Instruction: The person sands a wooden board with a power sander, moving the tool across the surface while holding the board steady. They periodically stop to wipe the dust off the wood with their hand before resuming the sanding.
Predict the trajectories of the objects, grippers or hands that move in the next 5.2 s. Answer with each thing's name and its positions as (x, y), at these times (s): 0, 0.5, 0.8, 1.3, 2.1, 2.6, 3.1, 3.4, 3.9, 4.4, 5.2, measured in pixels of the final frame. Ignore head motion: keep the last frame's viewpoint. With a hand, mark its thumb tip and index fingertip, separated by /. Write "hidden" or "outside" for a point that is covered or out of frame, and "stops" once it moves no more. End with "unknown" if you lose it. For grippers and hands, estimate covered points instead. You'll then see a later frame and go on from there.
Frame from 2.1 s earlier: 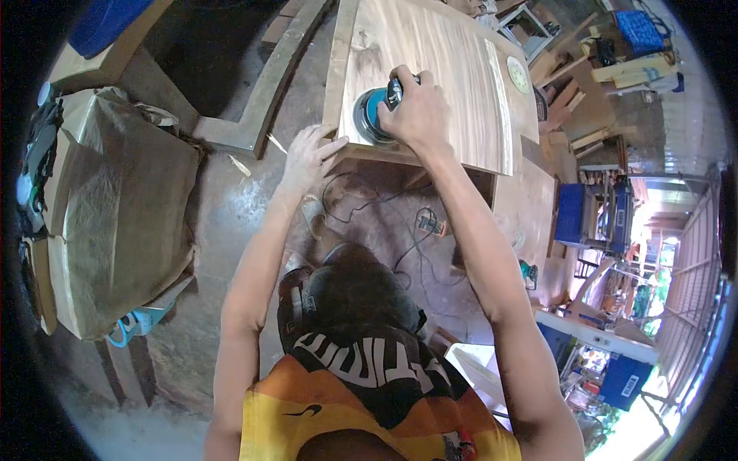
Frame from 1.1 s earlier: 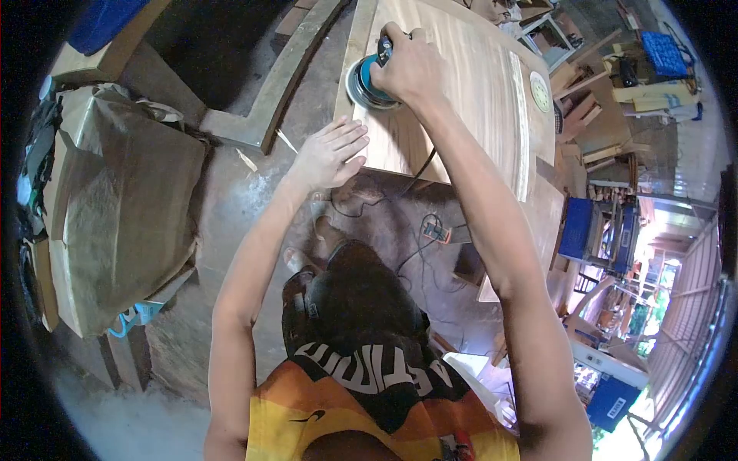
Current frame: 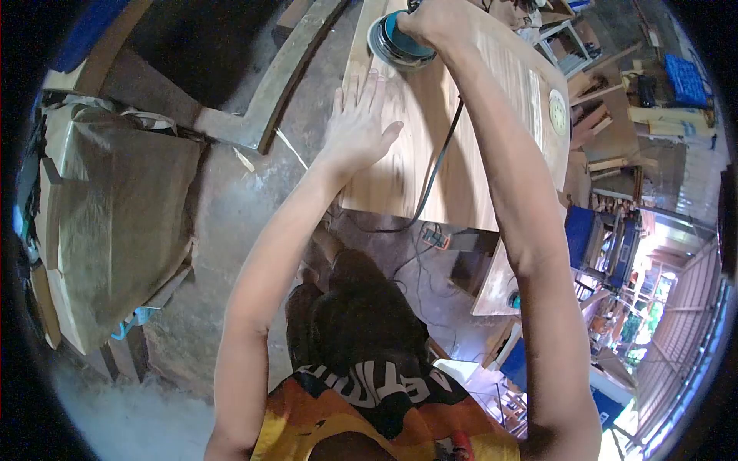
teal orbital power sander: (401, 35) (420, 5) outside outside outside (441, 4) (446, 20) (446, 32) (459, 66) (468, 93) (452, 110)
wide wooden board: (438, 106) (441, 89) (436, 81) (438, 79) (445, 104) (448, 97) (452, 99) (452, 106) (458, 112) (458, 116) (454, 140)
left hand: (397, 123)/(378, 78) (412, 81)/(387, 43) (417, 58)/(391, 22) (419, 38)/(394, 5) (416, 30)/(413, 6) (428, 69)/(418, 32) (440, 106)/(431, 62) (457, 141)/(451, 93) (453, 156)/(443, 108) (442, 159)/(430, 116) (441, 160)/(416, 109)
right hand: (412, 11)/outside outside outside outside outside outside outside (452, 9)/outside (468, 35)/(474, 24) (476, 71)/(483, 48) (476, 87)/(484, 62)

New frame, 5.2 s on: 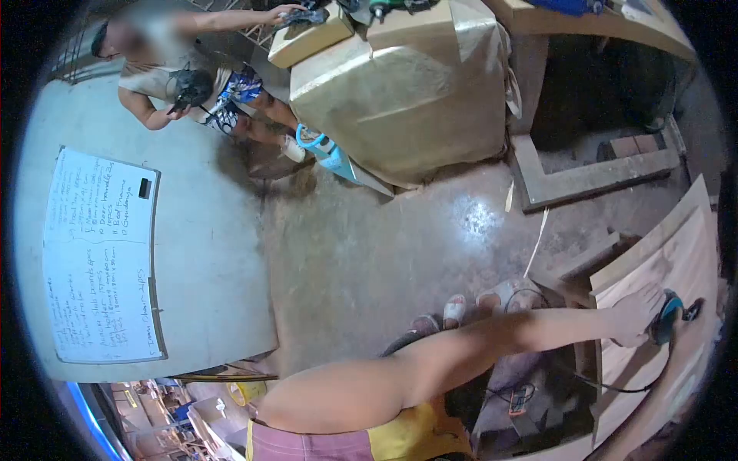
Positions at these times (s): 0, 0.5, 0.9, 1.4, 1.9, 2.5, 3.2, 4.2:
teal orbital power sander: (669, 317) (666, 321) (669, 316) (672, 310) (685, 304) (710, 273) (706, 270) (696, 279)
wide wooden board: (657, 334) (657, 333) (659, 328) (661, 317) (672, 311) stops
left hand: (640, 339)/(662, 293) (638, 340)/(661, 292) (637, 340)/(662, 292) (641, 339)/(664, 288) (665, 307)/(675, 268) (687, 274)/(697, 246) (679, 264)/(691, 252) (658, 273)/(672, 259)
right hand: (689, 315)/(703, 303) (682, 319)/(700, 306) (686, 311)/(706, 296) (690, 306)/(701, 299) (699, 283)/(711, 273) unknown

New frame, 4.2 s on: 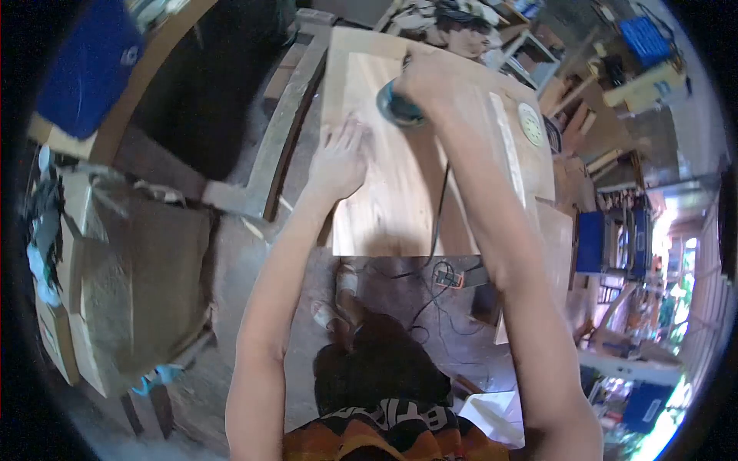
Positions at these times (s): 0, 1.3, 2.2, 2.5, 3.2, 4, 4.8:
teal orbital power sander: (402, 100) (425, 240) (457, 236) (437, 178) (477, 125) (430, 66) (422, 55)
wide wooden board: (417, 148) (435, 153) (472, 183) (457, 171) (439, 158) (420, 132) (413, 129)
left hand: (359, 154)/(359, 128) (393, 104)/(403, 91) (432, 169)/(446, 150) (423, 141)/(434, 124) (391, 82)/(403, 77) (383, 63)/(389, 62) (379, 59)/(381, 59)
right hand: (394, 84)/(406, 57) (390, 211)/(430, 179) (458, 197)/(475, 185) (402, 328)/(403, 325) (470, 104)/(470, 98) (430, 57)/(443, 42) (420, 43)/(434, 22)

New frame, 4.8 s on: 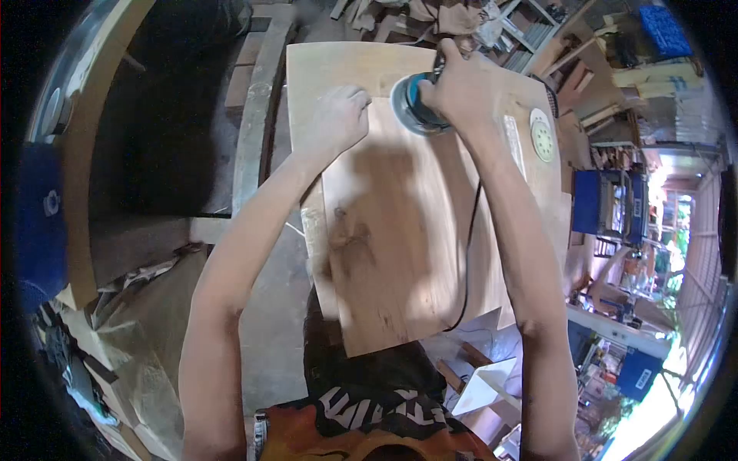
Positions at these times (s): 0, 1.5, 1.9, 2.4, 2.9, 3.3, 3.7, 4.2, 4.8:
teal orbital power sander: (424, 100) (433, 162) (445, 156) (431, 144) (408, 124) (424, 187) (466, 263) (454, 254) (453, 238)
wide wooden board: (415, 213) (421, 224) (415, 217) (413, 215) (423, 230) (434, 247) (435, 238) (424, 235) (421, 243)
left hand: (360, 105)/(363, 104) (372, 145)/(392, 123) (379, 139)/(381, 105) (380, 131)/(373, 98) (427, 261)/(423, 218) (425, 291)/(431, 255) (401, 229)/(416, 202) (393, 199)/(409, 187) (395, 200)/(400, 194)
right hand: (421, 81)/(440, 42) (440, 135)/(443, 93) (437, 134)/(445, 93) (438, 116)/(445, 81) (407, 102)/(409, 58) (418, 160)/(417, 123) (471, 252)/(483, 225) (463, 237)/(462, 213) (466, 227)/(473, 203)

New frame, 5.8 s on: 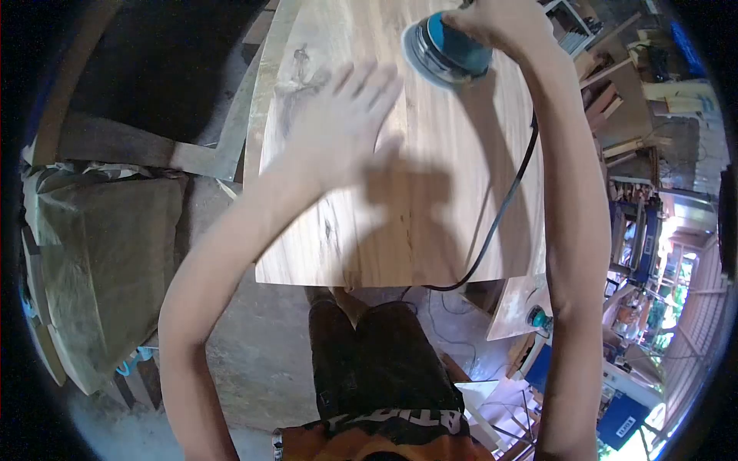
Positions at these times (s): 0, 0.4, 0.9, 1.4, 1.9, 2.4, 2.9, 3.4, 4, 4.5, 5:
teal orbital power sander: (450, 47) (476, 182) (481, 184) (399, 149) (343, 115) (480, 216) (482, 258) (464, 141) (464, 313) (460, 278) (378, 102)
wide wooden board: (409, 124) (429, 142) (432, 139) (416, 133) (398, 136) (427, 130) (453, 150) (422, 134) (451, 155) (444, 141) (430, 127)
left hand: (386, 129)/(393, 73) (374, 271)/(375, 194) (352, 229)/(346, 160) (288, 133)/(328, 94) (276, 126)/(312, 87) (406, 126)/(427, 83) (380, 166)/(414, 141) (375, 85)/(405, 70) (384, 210)/(411, 150) (346, 179)/(344, 108) (259, 101)/(287, 77)
right hand: (465, 12)/outside (488, 174)/(505, 133) (492, 173)/(511, 132) (411, 110)/(412, 66) (346, 81)/(349, 37) (492, 231)/(502, 183) (495, 257)/(493, 225) (489, 110)/(498, 92) (471, 317)/(469, 299) (473, 274)/(473, 238) (373, 58)/(369, 13)

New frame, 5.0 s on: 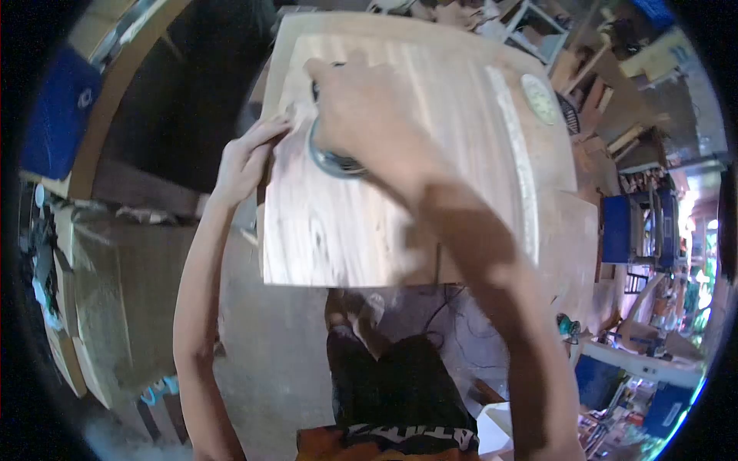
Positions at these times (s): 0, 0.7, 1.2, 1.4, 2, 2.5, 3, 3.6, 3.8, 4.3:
teal orbital power sander: (340, 138) (456, 88) (443, 45) (434, 38) (433, 68) (440, 64) (429, 58) (428, 46) (430, 55) (440, 75)
left hand: (263, 150)/(282, 130) (406, 68)/(403, 47) (400, 92)/(405, 66) (400, 94)/(406, 73) (388, 59)/(404, 54) (377, 51)/(391, 46) (372, 48)/(385, 44) (379, 50)/(394, 44) (381, 51)/(400, 44) (385, 55)/(401, 52)
right hand: (330, 109)/(323, 76) (463, 61)/(460, 28) (445, 25)/(446, 4) (434, 14)/outside (437, 49)/(435, 18) (445, 43)/(447, 24) (434, 33)/(432, 10) (428, 20)/(431, 4) (428, 31)/(433, 13) (442, 46)/(438, 18)

